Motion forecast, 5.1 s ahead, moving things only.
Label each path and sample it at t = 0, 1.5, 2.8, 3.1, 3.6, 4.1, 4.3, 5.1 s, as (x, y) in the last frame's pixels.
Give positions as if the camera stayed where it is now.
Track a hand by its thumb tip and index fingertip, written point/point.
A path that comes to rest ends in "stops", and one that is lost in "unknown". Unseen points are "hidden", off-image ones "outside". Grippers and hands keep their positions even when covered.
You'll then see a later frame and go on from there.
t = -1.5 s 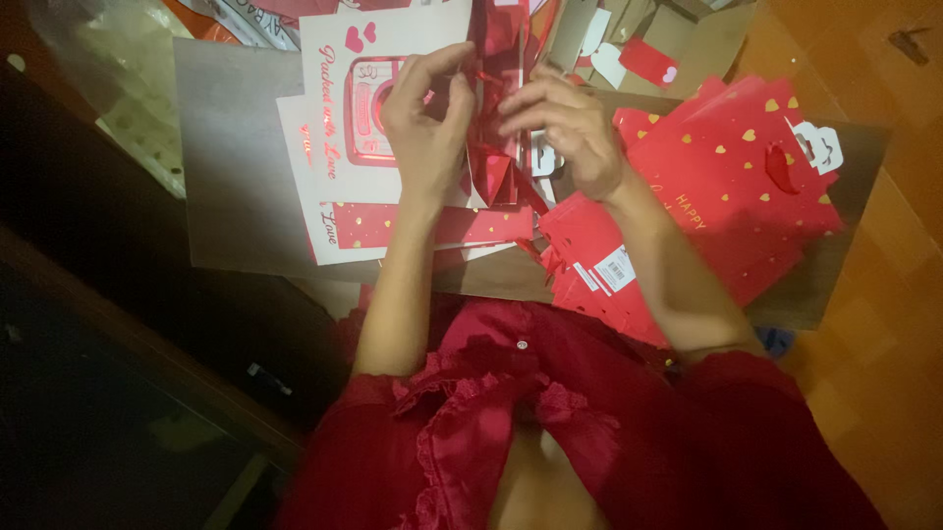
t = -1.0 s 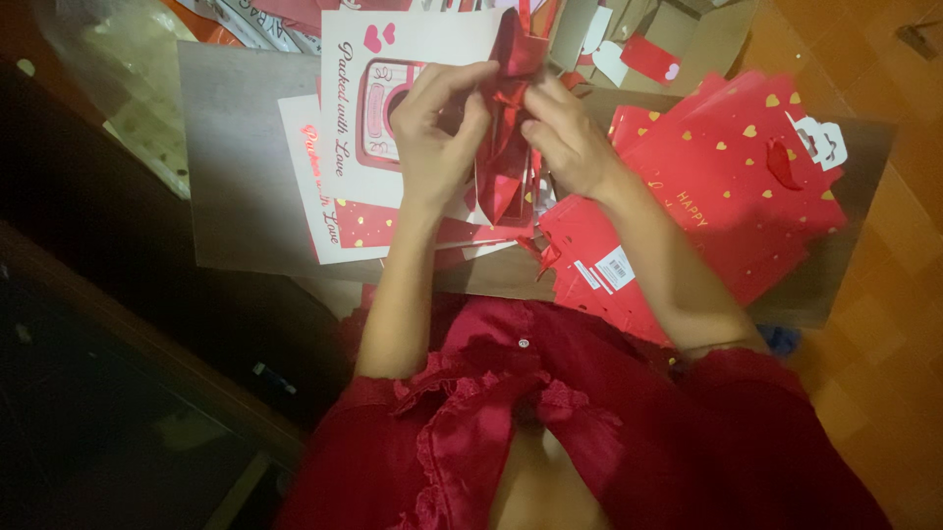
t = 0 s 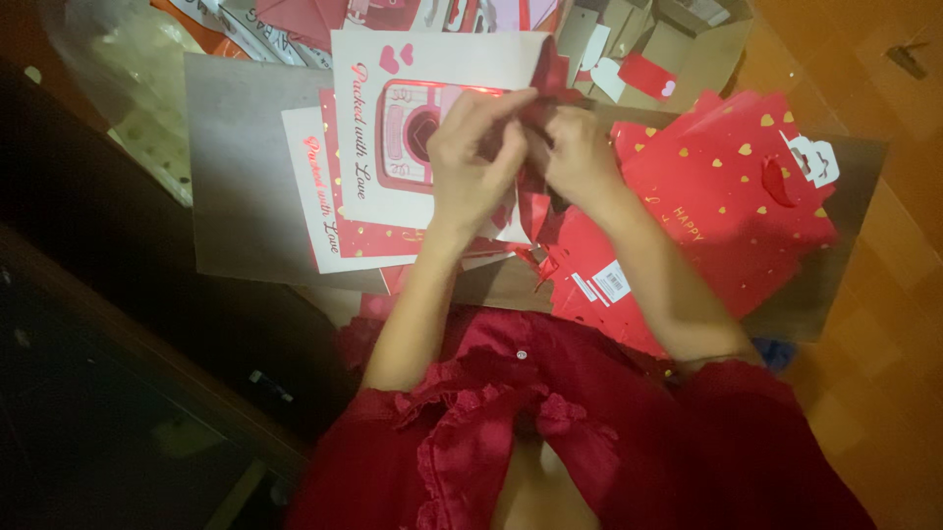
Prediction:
white 'Packed with Love' gift bag: (430, 130) (537, 31) (664, 222) stops
red 'Happy Valentine's Day' gift bag: (386, 238) (386, 238) (386, 238) (386, 238) (414, 155) (394, 136) (393, 128) (417, 113)
left hand: (515, 127)/(526, 91) (442, 120)/(433, 92) (574, 166)/(582, 127) (543, 174)/(511, 100) (518, 185)/(494, 104) (465, 130)/(459, 84) (459, 131)/(456, 83) (465, 133)/(466, 93)
right hand: (521, 131)/(519, 119) (651, 51)/outside (723, 136)/(729, 86) (522, 76)/(507, 52) (536, 86)/(525, 72) (538, 84)/(527, 71) (530, 99)/(521, 85) (508, 136)/(515, 129)

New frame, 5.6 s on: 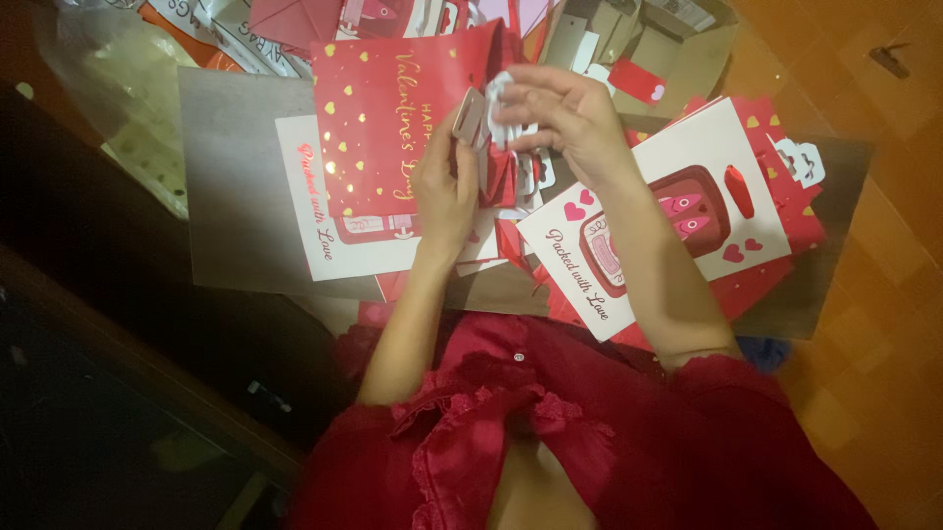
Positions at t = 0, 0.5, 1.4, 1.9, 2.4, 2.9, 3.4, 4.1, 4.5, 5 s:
red 'Happy Valentine's Day' gift bag: (404, 127) (400, 121) (390, 110) (388, 107) (406, 109) (504, 21) (573, 160) (619, 230) (632, 218) (632, 218)
left hand: (459, 140)/(459, 104) (465, 152)/(465, 109) (450, 147)/(441, 103) (454, 148)/(448, 104) (472, 140)/(461, 99) (467, 155)/(459, 116) (493, 150)/(478, 103) (499, 135)/(474, 86) (456, 146)/(437, 88) (492, 176)/(459, 106)
right hand: (532, 92)/(513, 71) (498, 147)/(476, 120) (552, 73)/(543, 50) (516, 104)/(506, 74) (514, 98)/(511, 70) (610, 36)/outside (644, 41)/(612, 20) (610, 124)/(604, 83) (510, 114)/(490, 105) (521, 124)/(497, 104)

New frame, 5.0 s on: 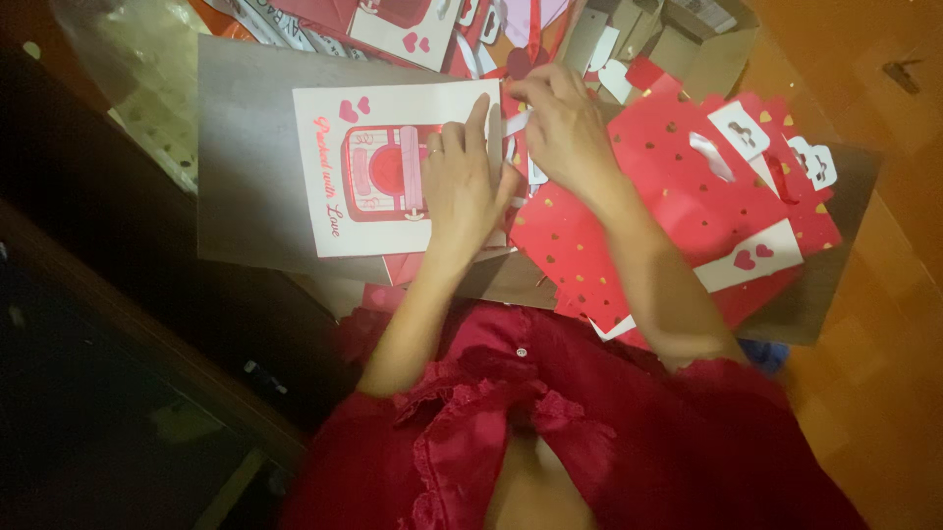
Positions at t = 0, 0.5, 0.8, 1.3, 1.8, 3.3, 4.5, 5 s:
white 'Packed with Love' gift bag: (401, 169) (401, 169) (405, 167) (416, 142) (418, 135) (413, 117) (408, 107) (403, 110)
left hand: (505, 164)/(477, 91) (427, 140)/(426, 110) (444, 139)/(448, 117) (470, 117)/(467, 100) (498, 135)/(480, 109) (476, 105)/(471, 103) (464, 105)/(460, 79) (459, 102)/(455, 80)
right hand: (537, 113)/(514, 91) (521, 131)/(518, 118) (529, 117)/(530, 112) (553, 83)/(551, 77) (538, 88)/(535, 76) (512, 159)/(502, 166) (509, 114)/(528, 52) (479, 148)/(494, 62)

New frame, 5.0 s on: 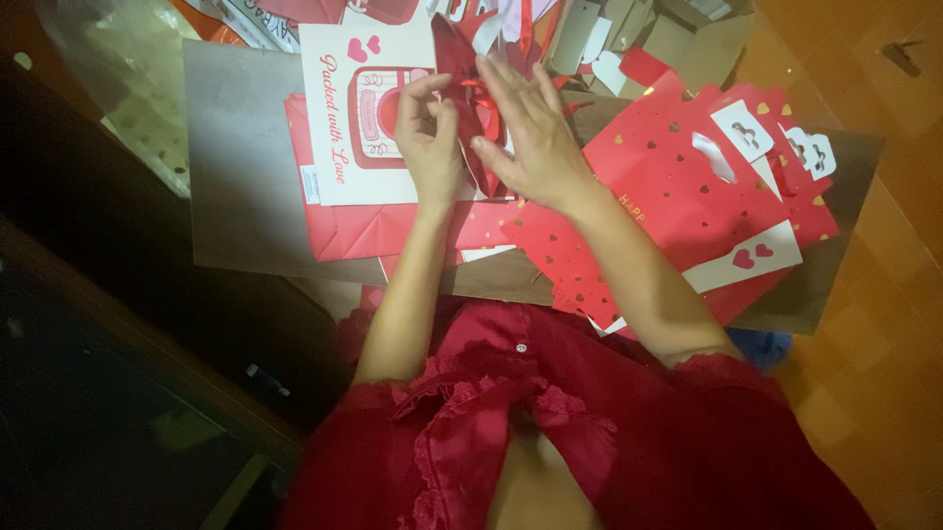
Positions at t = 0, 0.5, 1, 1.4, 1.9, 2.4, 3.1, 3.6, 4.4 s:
white 'Packed with Love' gift bag: (389, 113) (386, 115) (383, 122) (380, 127) (385, 133) (382, 131) (382, 132) (381, 127) (498, 26)
left hand: (452, 100)/(447, 77) (449, 103)/(449, 88) (449, 110)/(450, 97) (439, 106)/(441, 93) (441, 101)/(448, 94) (445, 103)/(453, 97) (446, 106)/(454, 100) (449, 97)/(458, 94) (458, 131)/(461, 116)
right hand: (473, 145)/(485, 58) (459, 163)/(486, 71) (461, 158)/(468, 109) (464, 159)/(470, 136) (488, 157)/(503, 169) (530, 97)/(515, 115) (497, 136)/(483, 126) (478, 167)/(477, 125) (632, 50)/(646, 21)

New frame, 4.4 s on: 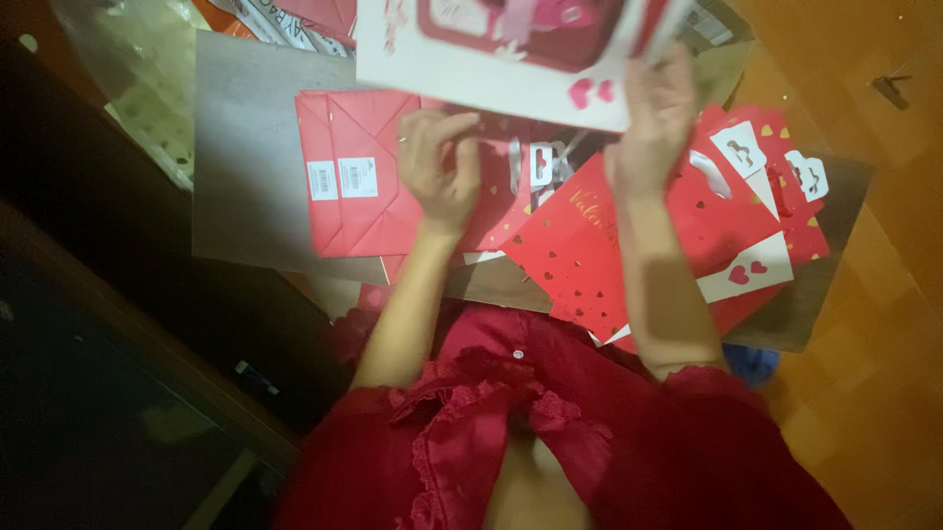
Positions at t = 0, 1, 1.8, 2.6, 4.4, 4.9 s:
white 'Packed with Love' gift bag: (508, 37) (492, 42) (522, 43) (512, 68) (596, 63) (644, 98)
left hand: (465, 136)/(469, 121) (373, 65)/(362, 32) (552, 77)/(546, 20) (546, 150)/(503, 71) (426, 74)/(379, 42) (538, 114)/(493, 60)
right hand: (637, 67)/(652, 40) (662, 70)/(663, 8) (602, 87)/(599, 39) (617, 72)/(594, 54) (638, 63)/(641, 63) unknown

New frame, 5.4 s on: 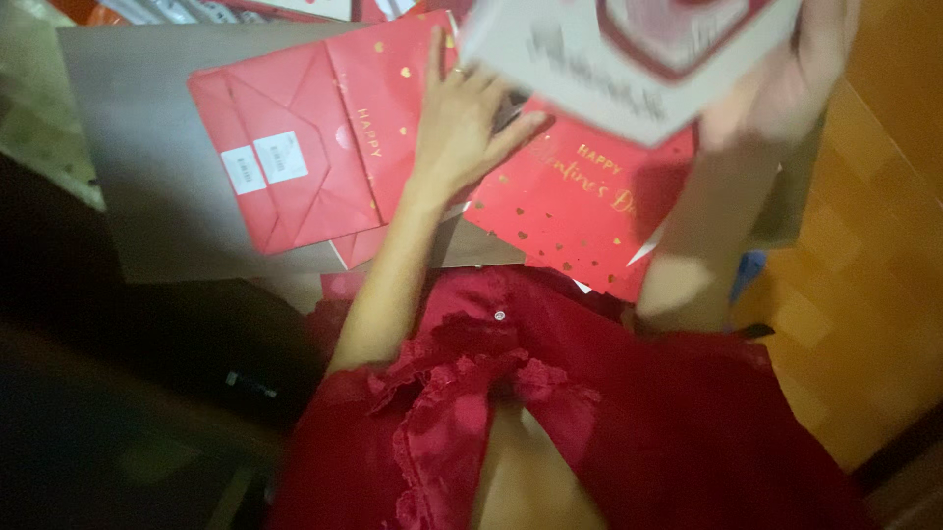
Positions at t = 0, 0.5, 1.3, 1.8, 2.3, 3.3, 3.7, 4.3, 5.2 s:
white 'Packed with Love' gift bag: (648, 37) (655, 120) stops
red gift bag with barcode label: (358, 135) (358, 135) (358, 135) (358, 135) (358, 135) (301, 88) (292, 78) (295, 82) (287, 79)
left hand: (543, 119)/(523, 73) (460, 69)/(464, 20) (483, 98)/(425, 24) (464, 102)/(417, 37) (478, 138)/(421, 51) (398, 78)/(379, 35) (404, 82)/(386, 27) (392, 84)/(378, 33) (374, 83)/(353, 35)
right hand: (808, 15)/outside (820, 101)/(875, 59) (482, 2)/(487, 5) (477, 12)/(479, 11) (475, 52)/(456, 37) (445, 68)/(431, 53) (435, 86)/(423, 47) (434, 74)/(419, 14) (451, 58)/(439, 86)

